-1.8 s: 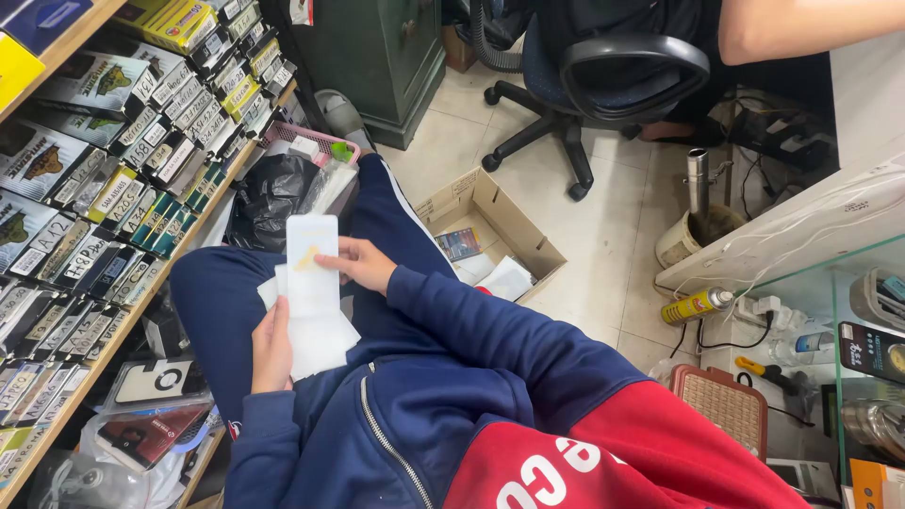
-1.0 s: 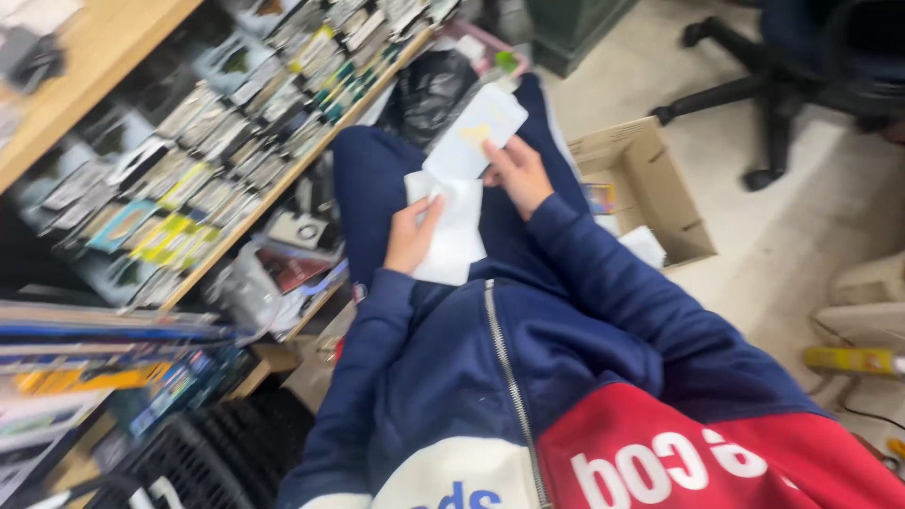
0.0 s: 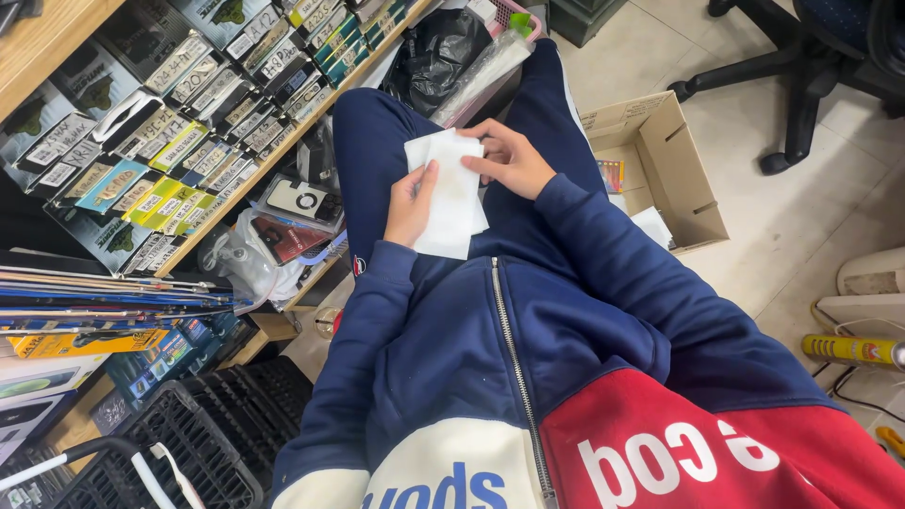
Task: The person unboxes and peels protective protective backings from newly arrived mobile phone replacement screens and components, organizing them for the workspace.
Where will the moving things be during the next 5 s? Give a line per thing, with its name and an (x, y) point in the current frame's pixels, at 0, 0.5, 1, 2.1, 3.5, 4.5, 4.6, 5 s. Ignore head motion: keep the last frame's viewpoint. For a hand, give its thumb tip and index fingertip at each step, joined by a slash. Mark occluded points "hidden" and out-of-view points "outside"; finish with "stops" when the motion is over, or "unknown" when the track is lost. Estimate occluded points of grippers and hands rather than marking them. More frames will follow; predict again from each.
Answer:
white paper sleeve: (451, 195) (589, 85) (633, 229) (659, 235) stops
white screen protector with yellow mark: hidden hidden hidden hidden hidden (500, 118) (480, 137) (476, 131)
left hand: (434, 165)/(451, 169) (428, 161)/(459, 167) (442, 172)/(463, 171) (452, 182)/(454, 160) (474, 191)/(468, 182) (450, 176)/(449, 172) stops
right hand: (464, 162)/(460, 141) (634, 79)/(639, 70) (667, 223)/(674, 217) (467, 134)/(465, 129) (489, 114)/(488, 115) (520, 94)/(505, 113) (496, 108)/(491, 124) (475, 133)/(462, 115)

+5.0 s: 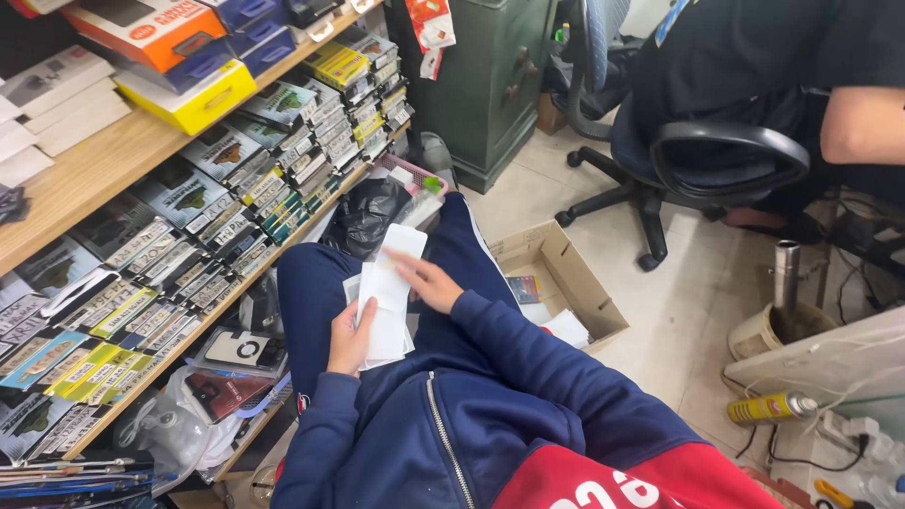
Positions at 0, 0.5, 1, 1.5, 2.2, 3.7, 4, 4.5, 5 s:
white screen protector with yellow mark: (397, 264) (403, 270) (401, 261) (398, 257) (393, 263) (383, 252) (388, 252) (411, 252) (401, 260)
white paper sleeve: (383, 311) (390, 315) (386, 313) (385, 306) (382, 305) (377, 301) (379, 301) (401, 299) (393, 303)
right hand: (397, 267)/(385, 253) (418, 243)/(415, 225) (395, 270)/(386, 258) (390, 282)/(380, 275) (408, 251)/(407, 230) (391, 288)/(379, 258) (393, 287)/(378, 264) (399, 289)/(383, 276) (397, 290)/(379, 269)

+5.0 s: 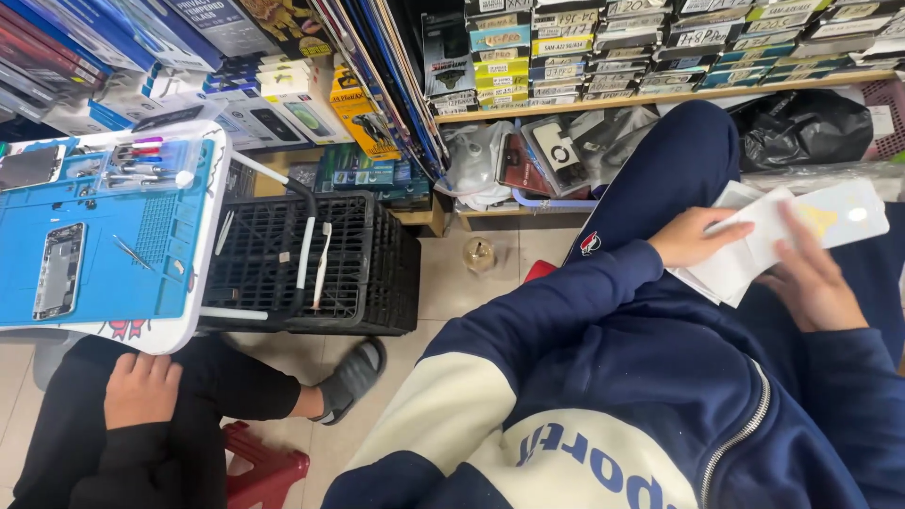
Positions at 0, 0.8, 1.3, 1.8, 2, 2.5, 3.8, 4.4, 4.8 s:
stack of white sleeves: (718, 243) (722, 245) (707, 238) (709, 226) (719, 239) (723, 241) stops
white screen protector with yellow mark: (820, 221) (815, 222) (803, 210) (803, 189) (814, 216) (820, 218) (897, 205) (859, 210) (813, 219)
white paper sleeve: (744, 247) (744, 248) (731, 243) (729, 225) (737, 239) (742, 243) (741, 257) stops
left hand: (752, 227)/(755, 226) (750, 226)/(758, 223) (732, 225)/(739, 223) (735, 206)/(736, 204) (749, 225)/(750, 226) (751, 226)/(753, 224) (757, 231)/(739, 252) (759, 229)/(755, 236) (759, 231)/(755, 234)
right hand: (778, 244)/(782, 206) (839, 228)/(862, 199) (804, 230)/(820, 198) (763, 241)/(750, 227) (855, 221)/(890, 196) (831, 226)/(856, 196) (885, 223)/(892, 210) (849, 225)/(843, 215) (845, 230)/(872, 202)

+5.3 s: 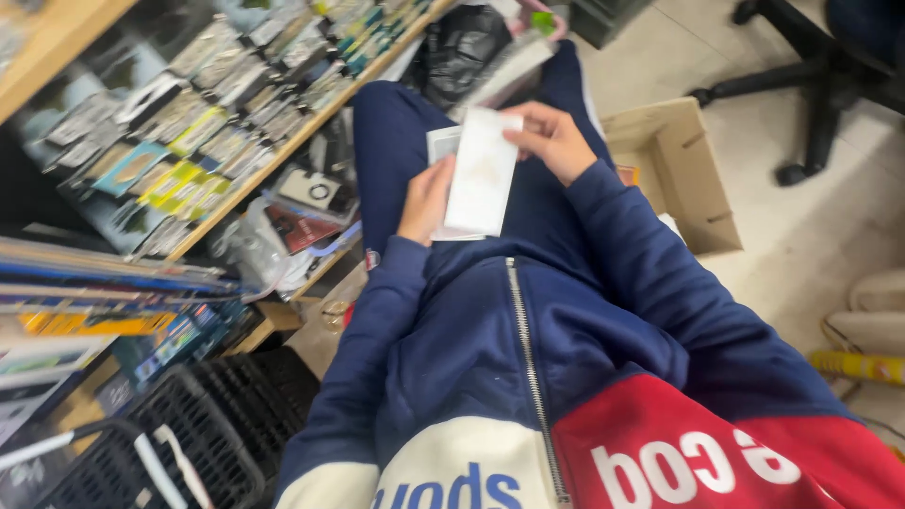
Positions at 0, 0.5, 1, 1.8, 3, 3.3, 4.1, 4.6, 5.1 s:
white paper sleeve: (482, 171) (665, 188) (650, 233) hidden hidden hidden hidden hidden hidden
black and red printed screen protector: hidden hidden hidden hidden (534, 87) (495, 121) (491, 128) (490, 130) (479, 128)
translucent white sleeve: (444, 173) (459, 191) (462, 184) (476, 172) (469, 176) (464, 178) (460, 177) stops
left hand: (455, 157)/(461, 156) (461, 176)/(472, 162) (456, 173)/(465, 152) (470, 167)/(462, 152) (457, 166)/(460, 163) (457, 161)/(466, 161) (457, 158)/(464, 165) stops
right hand: (502, 135)/(500, 116) (712, 175)/(722, 165) (682, 227)/(684, 227) (500, 124)/(498, 117) (561, 81)/(553, 86) (518, 102)/(512, 107) (502, 111)/(504, 76) (496, 125)/(506, 82) (500, 116)/(509, 78)

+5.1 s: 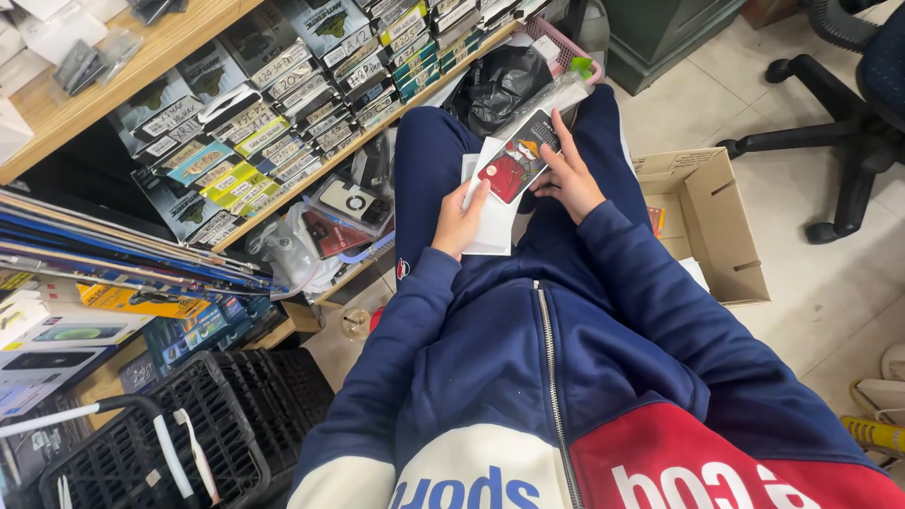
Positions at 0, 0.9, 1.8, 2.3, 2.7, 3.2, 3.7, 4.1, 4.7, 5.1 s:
black and red printed screen protector: (520, 156) (508, 143) (525, 156) (528, 155) (522, 167) (573, 123) (571, 122) (553, 126) (558, 126) (553, 132)
translucent white sleeve: (493, 198) (485, 192) (493, 198) (498, 200) (498, 208) (505, 208) (502, 211) (503, 211) (502, 222) (499, 222)
right hand: (541, 146)/(553, 114) (515, 179)/(499, 175) (514, 175)/(514, 141) (540, 151)/(540, 142) (522, 167)/(517, 156) (572, 128)/(573, 125) (570, 131)/(572, 129) (553, 134)/(555, 127) (557, 136)/(560, 133) (557, 142)/(556, 137)

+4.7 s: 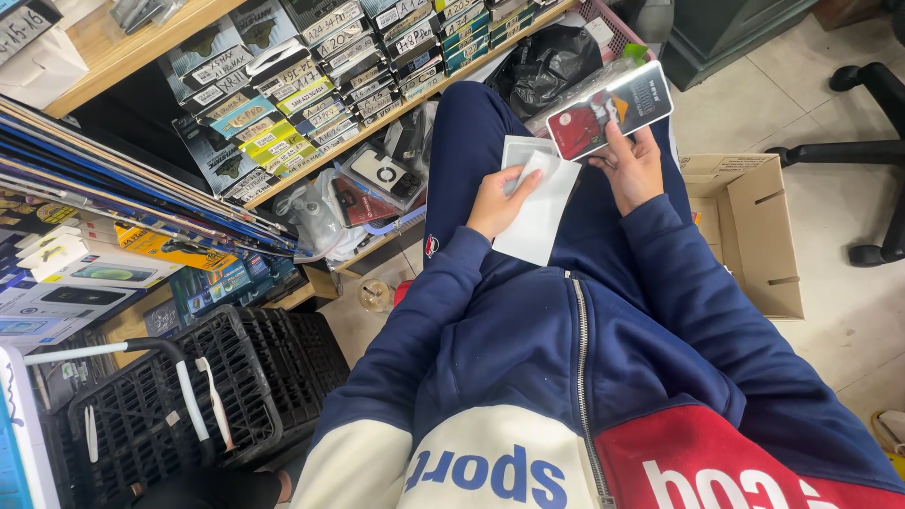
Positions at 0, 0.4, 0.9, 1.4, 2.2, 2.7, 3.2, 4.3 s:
black and red printed screen protector: (609, 112) (602, 119) (610, 118) (590, 123) (571, 145) (546, 174) (552, 167) hidden
translucent white sleeve: (537, 208) (534, 208) (534, 208) (534, 210) (533, 209) (532, 208) (543, 185) (565, 171)
right hand: (607, 123)/(609, 119) (605, 129)/(605, 124) (610, 125)/(611, 122) (589, 130)/(588, 124) (589, 139)/(605, 104) (568, 155)/(571, 129) (579, 147)/(583, 122) (596, 138)/(600, 122)

